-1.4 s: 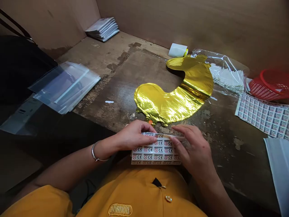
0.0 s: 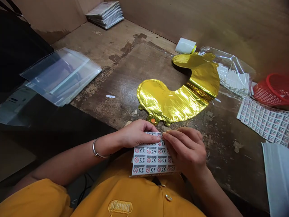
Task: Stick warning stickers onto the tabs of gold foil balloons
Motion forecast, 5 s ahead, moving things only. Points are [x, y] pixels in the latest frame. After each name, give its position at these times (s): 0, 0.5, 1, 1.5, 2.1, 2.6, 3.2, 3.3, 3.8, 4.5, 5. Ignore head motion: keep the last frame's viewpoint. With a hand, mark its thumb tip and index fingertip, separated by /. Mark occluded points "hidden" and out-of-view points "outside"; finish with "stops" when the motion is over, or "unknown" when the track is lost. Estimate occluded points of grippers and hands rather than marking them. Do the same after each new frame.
sheet of CE warning stickers: [153, 156] [153, 154] [155, 149] [156, 150] [155, 153] [153, 154] [151, 154] [150, 155] [157, 145] stops
left hand: [161, 141]/[159, 140] [161, 141]/[159, 139] [160, 139]/[156, 138] [160, 141]/[160, 137] [160, 138]/[161, 139] [161, 137]/[160, 139] [162, 136]/[159, 137] [161, 135]/[159, 137] [152, 133]/[154, 134] stops
right hand: [167, 139]/[163, 136] [168, 136]/[166, 137] [167, 138]/[167, 139] [168, 138]/[168, 141] [170, 138]/[168, 139] [169, 141]/[166, 141] [168, 144]/[164, 141] [170, 144]/[165, 142] [161, 112]/[161, 114] [159, 113]/[158, 115] [159, 110]/[164, 108]

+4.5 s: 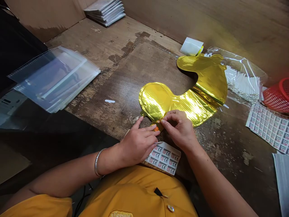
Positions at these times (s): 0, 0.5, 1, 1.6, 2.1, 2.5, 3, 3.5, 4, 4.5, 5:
sheet of CE warning stickers: [161, 157] [161, 157] [161, 158] [165, 158] [164, 158] [165, 157] [167, 157] [169, 163] [166, 167] [164, 166] [162, 165]
gold foil balloon: [187, 105] [187, 105] [187, 105] [187, 105] [187, 104] [206, 71] [208, 75] stops
left hand: [156, 144]/[157, 144] [156, 143]/[158, 143] [155, 143]/[156, 143] [158, 143]/[158, 142] [161, 141]/[159, 141] [159, 141]/[160, 141] [161, 141]/[163, 142] [169, 149]/[164, 146] [170, 150]/[167, 151] [172, 146]/[162, 155] [170, 145]/[160, 152]
right hand: [163, 120]/[162, 122] [162, 117]/[168, 114] [163, 132]/[155, 126] [171, 112]/[171, 121] [171, 127]/[172, 112] [225, 67]/[218, 75] [205, 103]/[204, 96] [184, 149]/[182, 147] [175, 148]/[171, 148] [174, 155]/[172, 153] [173, 147]/[174, 145]

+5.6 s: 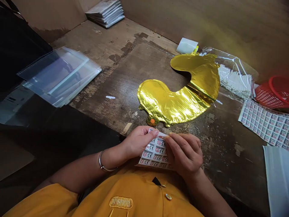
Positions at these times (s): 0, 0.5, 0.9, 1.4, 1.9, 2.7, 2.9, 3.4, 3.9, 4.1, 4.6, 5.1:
sheet of CE warning stickers: [156, 152] [161, 146] [166, 148] [164, 151] [163, 151] [161, 152] [162, 150] [162, 151] [167, 150] [170, 150] [164, 149] [163, 148]
gold foil balloon: [182, 102] [182, 102] [182, 102] [182, 102] [182, 102] [182, 102] [182, 102] [182, 102] [184, 99] [186, 98] [185, 99] [212, 71]
left hand: [164, 131]/[159, 141] [163, 139]/[162, 141] [157, 134]/[157, 140] [153, 138]/[153, 139] [153, 138]/[153, 138] [153, 137]/[154, 138] [153, 137]/[154, 136] [151, 138]/[152, 138] [157, 135]/[157, 133] [163, 135]/[161, 133] [158, 130]/[154, 132] [157, 130]/[156, 132]
right hand: [167, 141]/[165, 140] [171, 135]/[171, 136] [185, 130]/[186, 130] [163, 113]/[163, 116] [161, 113]/[160, 115] [156, 113]/[161, 112] [167, 107]/[168, 107] [159, 122]/[153, 119] [166, 105]/[170, 116] [164, 105]/[168, 113] [168, 119]/[163, 111] [241, 39]/[238, 38]

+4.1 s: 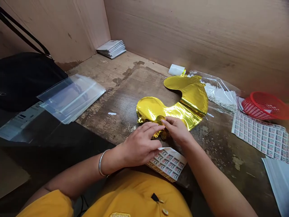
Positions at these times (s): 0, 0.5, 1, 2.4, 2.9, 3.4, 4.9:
sheet of CE warning stickers: [166, 163] [161, 162] [161, 161] [159, 165] [156, 164] [154, 164] [156, 167]
gold foil balloon: [176, 114] [177, 114] [198, 91] [192, 91] stops
left hand: [159, 148]/[158, 146] [155, 144]/[151, 145] [154, 143]/[153, 145] [159, 150]/[160, 151] [157, 149]/[158, 152] [159, 151]/[155, 154] [159, 147]/[154, 159]
right hand: [159, 120]/[163, 127] [164, 132]/[159, 125] [214, 68]/[212, 67] [163, 148]/[161, 147] [161, 150]/[160, 150] [160, 152]/[158, 149] [163, 160]/[158, 156]

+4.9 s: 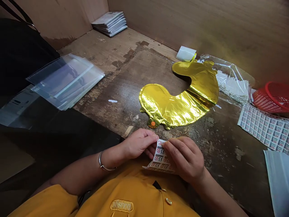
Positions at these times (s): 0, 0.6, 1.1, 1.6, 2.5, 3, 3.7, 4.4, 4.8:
sheet of CE warning stickers: [160, 157] [157, 155] [167, 153] [168, 156] [162, 151] stops
left hand: [164, 137]/[158, 148] [169, 151]/[160, 141] [157, 140]/[167, 140] [162, 142]/[162, 146] [149, 137]/[150, 140] [150, 138]/[150, 139] [149, 138]/[150, 139] [148, 136]/[151, 137] [149, 138]/[149, 139]
right hand: [168, 150]/[163, 146] [166, 144]/[165, 145] [177, 138]/[177, 142] [182, 137]/[180, 133] [160, 115]/[161, 119] [160, 116]/[161, 120] [159, 116]/[160, 120] [169, 109]/[170, 110] [159, 127]/[153, 121]

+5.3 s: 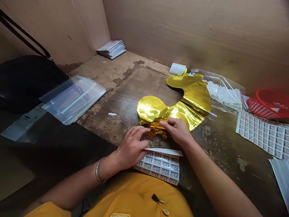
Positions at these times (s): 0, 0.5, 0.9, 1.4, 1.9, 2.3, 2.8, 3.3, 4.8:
sheet of CE warning stickers: [159, 165] [165, 166] [165, 164] [165, 161] [179, 149] [209, 198] [234, 210] [162, 175] [154, 158]
gold foil balloon: [178, 113] [178, 112] [178, 113] [196, 85] [193, 91] stops
left hand: [147, 148]/[147, 148] [155, 148]/[154, 148] [156, 146]/[153, 146] [151, 147]/[153, 147] [157, 144]/[153, 147] [195, 196]/[178, 186] [201, 193]/[181, 167] [141, 150]/[139, 127] [142, 152]/[143, 146]
right hand: [160, 122]/[167, 130] [161, 115]/[166, 123] [163, 132]/[159, 118] [205, 76]/[209, 80] [218, 140]/[209, 137] outside/[250, 187] outside [189, 176]/[179, 161] [171, 165]/[173, 150]

